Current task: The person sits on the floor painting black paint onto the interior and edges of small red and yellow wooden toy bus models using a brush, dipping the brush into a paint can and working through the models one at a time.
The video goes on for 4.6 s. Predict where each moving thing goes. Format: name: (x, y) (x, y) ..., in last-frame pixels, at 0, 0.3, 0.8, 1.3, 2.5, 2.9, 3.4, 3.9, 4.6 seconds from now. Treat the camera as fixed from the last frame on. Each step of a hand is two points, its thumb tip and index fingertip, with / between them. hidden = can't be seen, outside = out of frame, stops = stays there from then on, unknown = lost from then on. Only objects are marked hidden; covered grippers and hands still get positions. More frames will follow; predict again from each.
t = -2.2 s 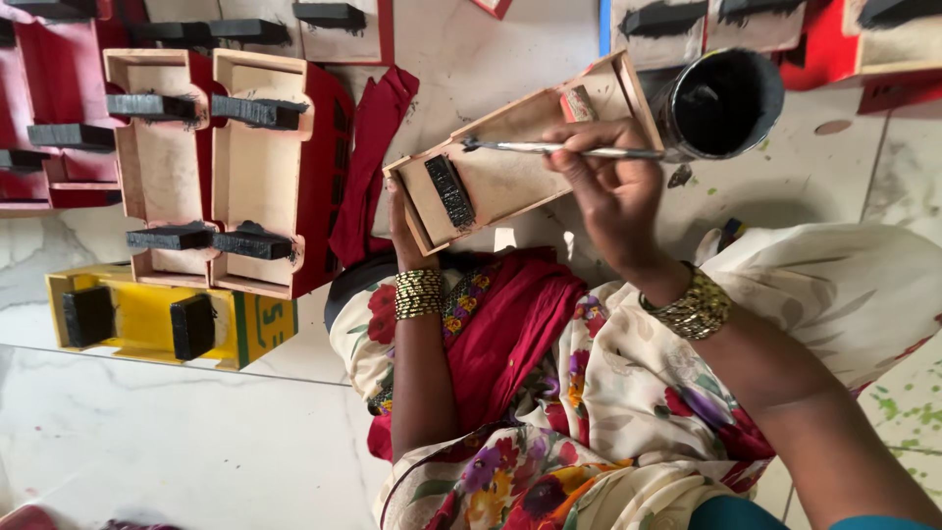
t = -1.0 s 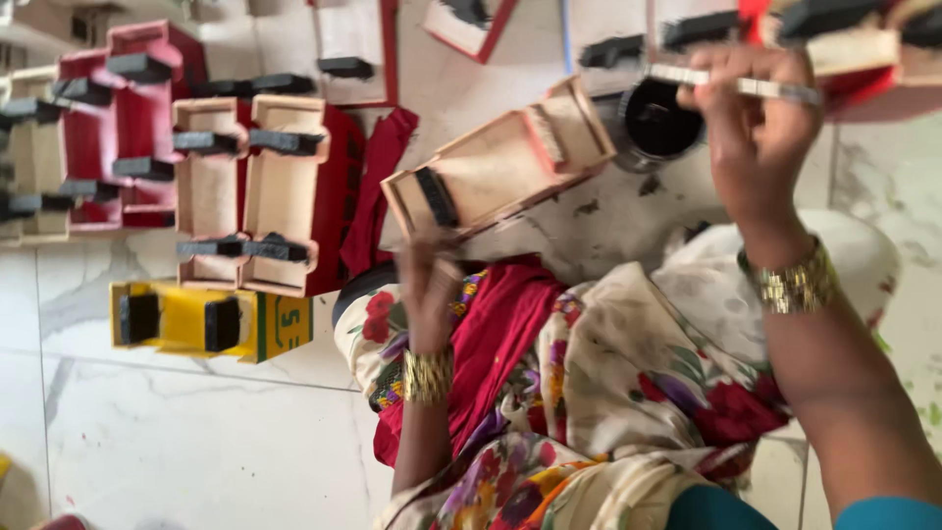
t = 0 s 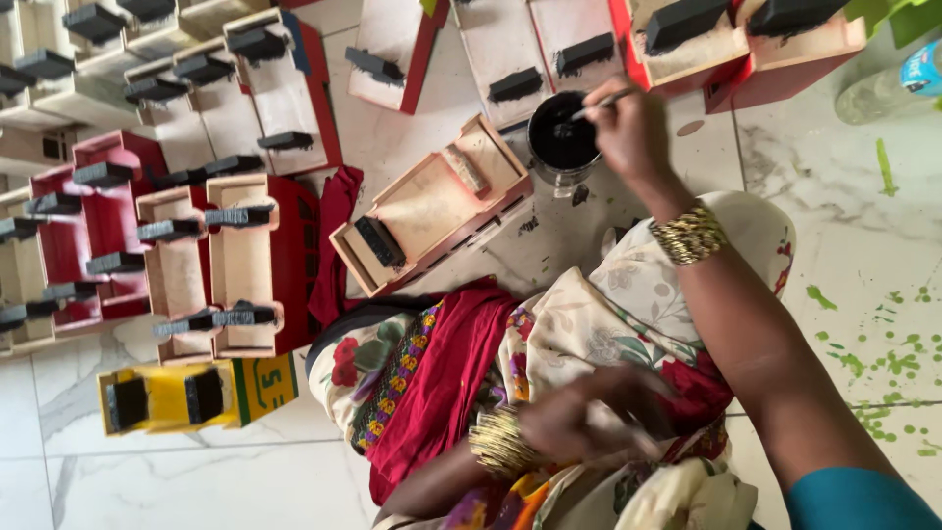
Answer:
thin paintbrush: (601, 103) (621, 82) (529, 137) (451, 215) (497, 136) (502, 191) (443, 225) (286, 276) (259, 278)
red wooden toy bus with bare wood underside: (430, 209) (430, 209) (438, 203) (433, 214) (347, 241) (338, 286) (351, 283) (340, 264) (324, 270)
left hand: (636, 449)/(659, 401) (355, 288)/(349, 278) (322, 249)/(355, 226) (317, 254)/(358, 241) (239, 283)/(271, 264) (230, 328)/(259, 304) (246, 328)/(280, 311) (237, 305)/(271, 290) (225, 310)/(258, 295)
right hand: (591, 107)/(593, 104) (630, 73)/(641, 61) (531, 135)/(539, 127) (452, 215)/(450, 213) (489, 144)/(492, 140) (499, 185)/(502, 186) (452, 219)/(467, 208) (289, 275)/(287, 278) (262, 277)/(259, 280)

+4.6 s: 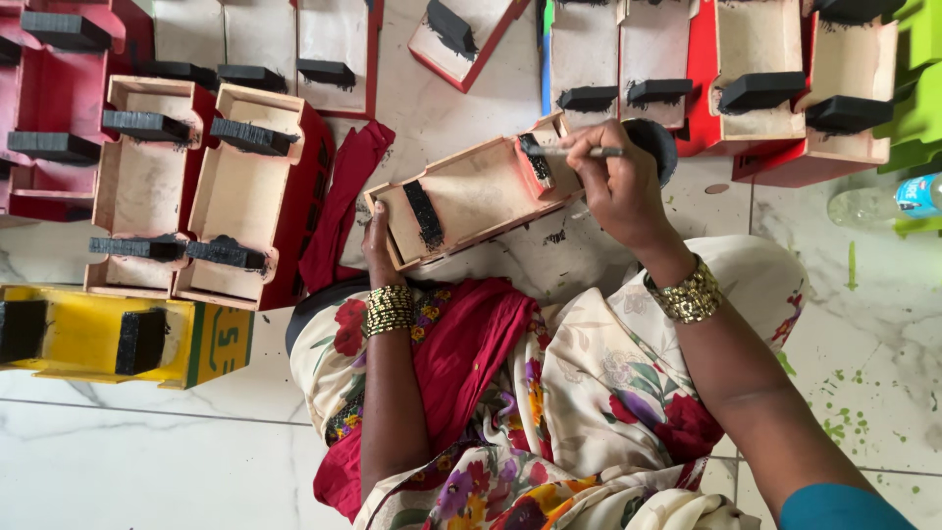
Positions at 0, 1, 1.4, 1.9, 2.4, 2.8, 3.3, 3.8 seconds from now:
thin paintbrush: (575, 152) (598, 185) (618, 186) (622, 184) (602, 196) (601, 203) (571, 187) (583, 182)
red wooden toy bus with bare wood underside: (474, 191) (465, 195) (462, 200) (461, 213) (460, 221) stops
left hand: (378, 204)/(395, 201) (363, 208)/(377, 208) (360, 215)/(375, 211) (355, 231)/(371, 220) (358, 241)/(372, 226) stops
right hand: (574, 152)/(580, 152) (596, 186)/(606, 185) (619, 184)/(627, 182) (627, 186)/(632, 188) (606, 197)/(612, 201) (601, 200)/(608, 202) (571, 187)/(578, 191) (584, 182)/(593, 185)

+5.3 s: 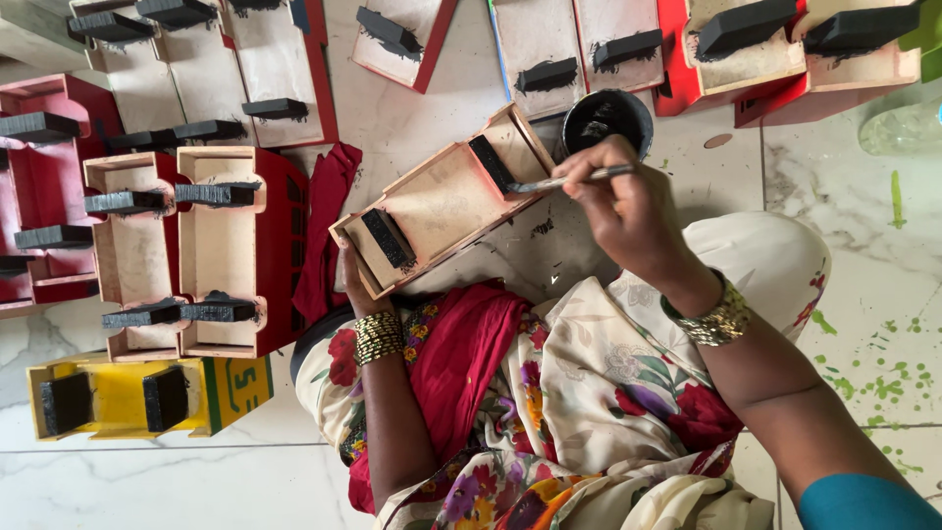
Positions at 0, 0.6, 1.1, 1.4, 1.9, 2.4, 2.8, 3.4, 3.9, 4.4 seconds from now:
thin paintbrush: (568, 180) (557, 198) (534, 167) (527, 175) (538, 184) (530, 221) (628, 177) (552, 163) (621, 140) (564, 159)
red wooden toy bus with bare wood underside: (442, 202) (444, 204) (443, 205) (443, 207) (442, 206) (437, 227) (433, 230) (415, 220) (419, 208) (417, 208)
left hand: (342, 242)/(355, 223) (344, 243)/(357, 226) (344, 244)/(360, 227) (343, 244)/(361, 226) (343, 246)/(358, 229) (338, 270)/(353, 252) (336, 272)/(350, 253) (321, 258)/(338, 238) (328, 241)/(348, 225) (324, 232)/(347, 219)
right hand: (570, 180)/(580, 179) (559, 199)/(565, 199) (537, 172)/(542, 173) (527, 179)/(529, 178) (542, 187)/(546, 189) (527, 220)/(535, 222) (625, 172)/(635, 176) (545, 162)/(545, 164) (637, 137)/(650, 133) (571, 156)/(584, 150)

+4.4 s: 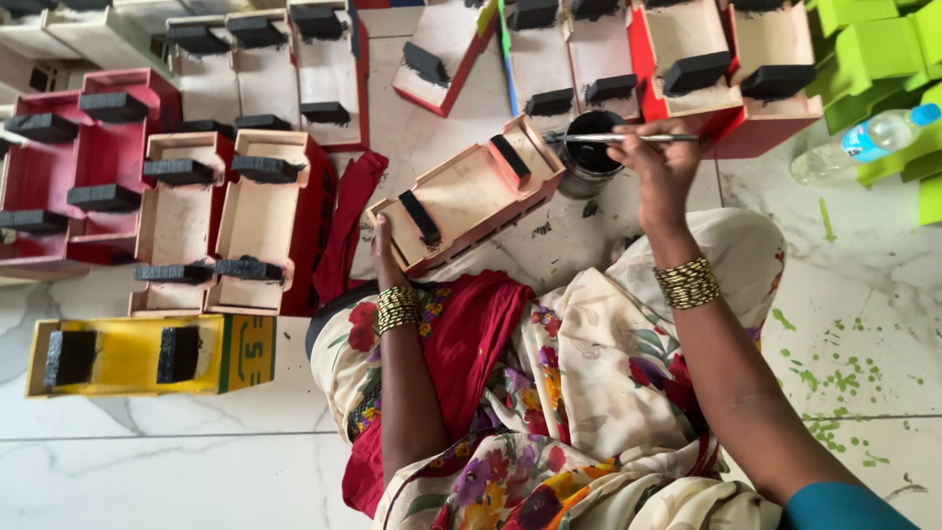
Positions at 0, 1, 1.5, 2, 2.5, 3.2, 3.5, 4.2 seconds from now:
thin paintbrush: (624, 138) (571, 188) (521, 157) (502, 188) (499, 202) (514, 222) (516, 214) (648, 138)
red wooden toy bus with bare wood underside: (465, 199) (473, 205) (473, 206) (474, 210) (476, 211) stops
left hand: (376, 209)/(393, 208) (386, 215)/(402, 218) (388, 215)/(406, 220) (389, 216)/(405, 219) (392, 221)/(408, 225) (394, 225)/(408, 227) (396, 224)/(409, 228) (398, 235)/(409, 230)
right hand: (631, 135)/(644, 130) (575, 186)/(577, 187) (524, 155)/(526, 155) (516, 203)/(501, 202) (493, 232)/(493, 230) (511, 263)/(513, 261) (517, 248)/(511, 243) (643, 139)/(648, 137)

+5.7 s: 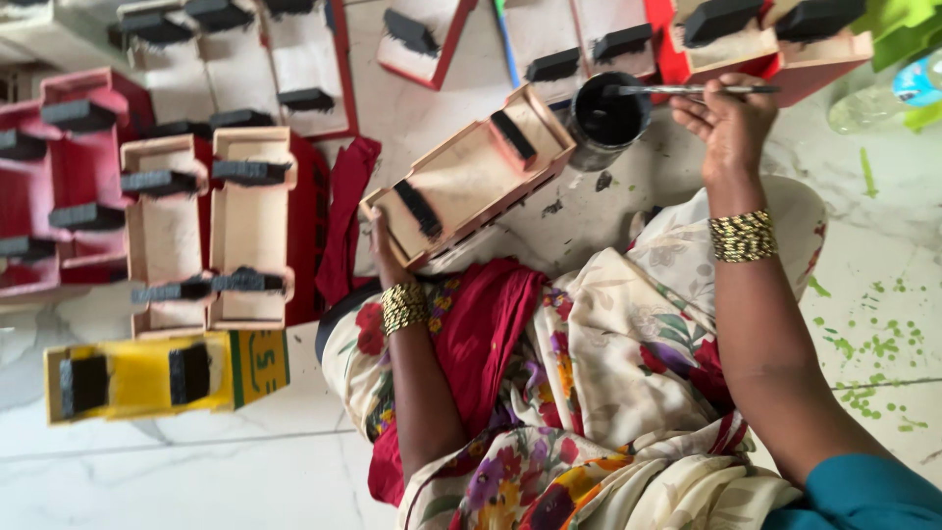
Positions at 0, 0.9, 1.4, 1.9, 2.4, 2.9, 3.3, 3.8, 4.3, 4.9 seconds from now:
thin paintbrush: (692, 90) (619, 141) (566, 175) (484, 185) (483, 192) (485, 201) (486, 214) (488, 216) (487, 216) (479, 211)
red wooden toy bus with bare wood underside: (468, 177) (476, 187) (477, 192) (475, 195) (474, 196) (474, 197) stops
left hand: (375, 209)/(386, 200) (379, 212)/(400, 208) (381, 213)/(399, 210) (379, 217)/(399, 214) (380, 220)/(398, 216) (380, 222)/(399, 218) stops
right hand: (712, 84)/(725, 78) (625, 144)/(635, 143) (574, 175)/(572, 178) (483, 236)/(491, 233) (489, 237)/(482, 240) (489, 241)/(479, 241) (491, 261)/(489, 263) (494, 264)/(487, 262) (494, 264)/(487, 262) (486, 254)/(479, 256)

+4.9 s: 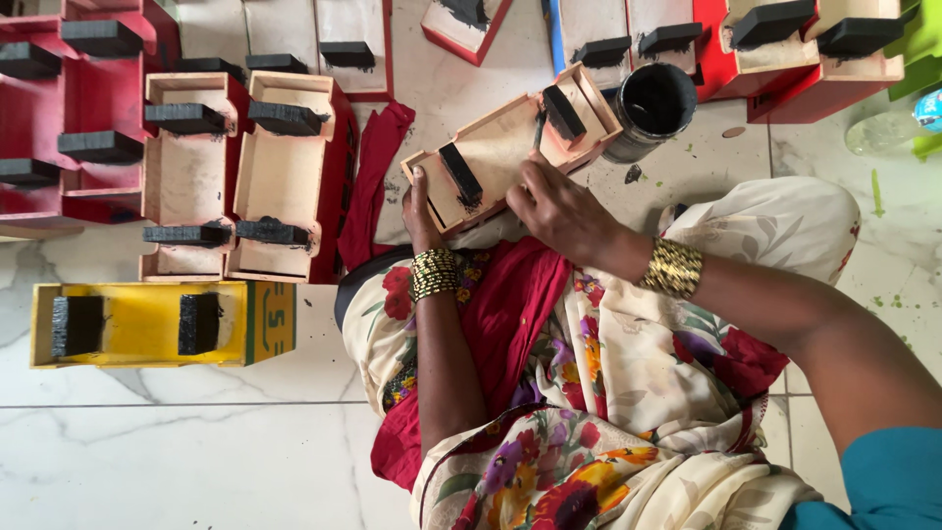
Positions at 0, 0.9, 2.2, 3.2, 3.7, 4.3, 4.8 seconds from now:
thin paintbrush: (536, 144) (526, 132) (535, 155) (562, 168) (568, 165) (677, 137) (666, 122)
right hand: (535, 194)/(529, 194) (518, 170)/(515, 170) (535, 205)/(529, 202) (566, 215)/(563, 213) (578, 212)/(571, 211) (686, 141)/(700, 139) (666, 125)/(679, 124)

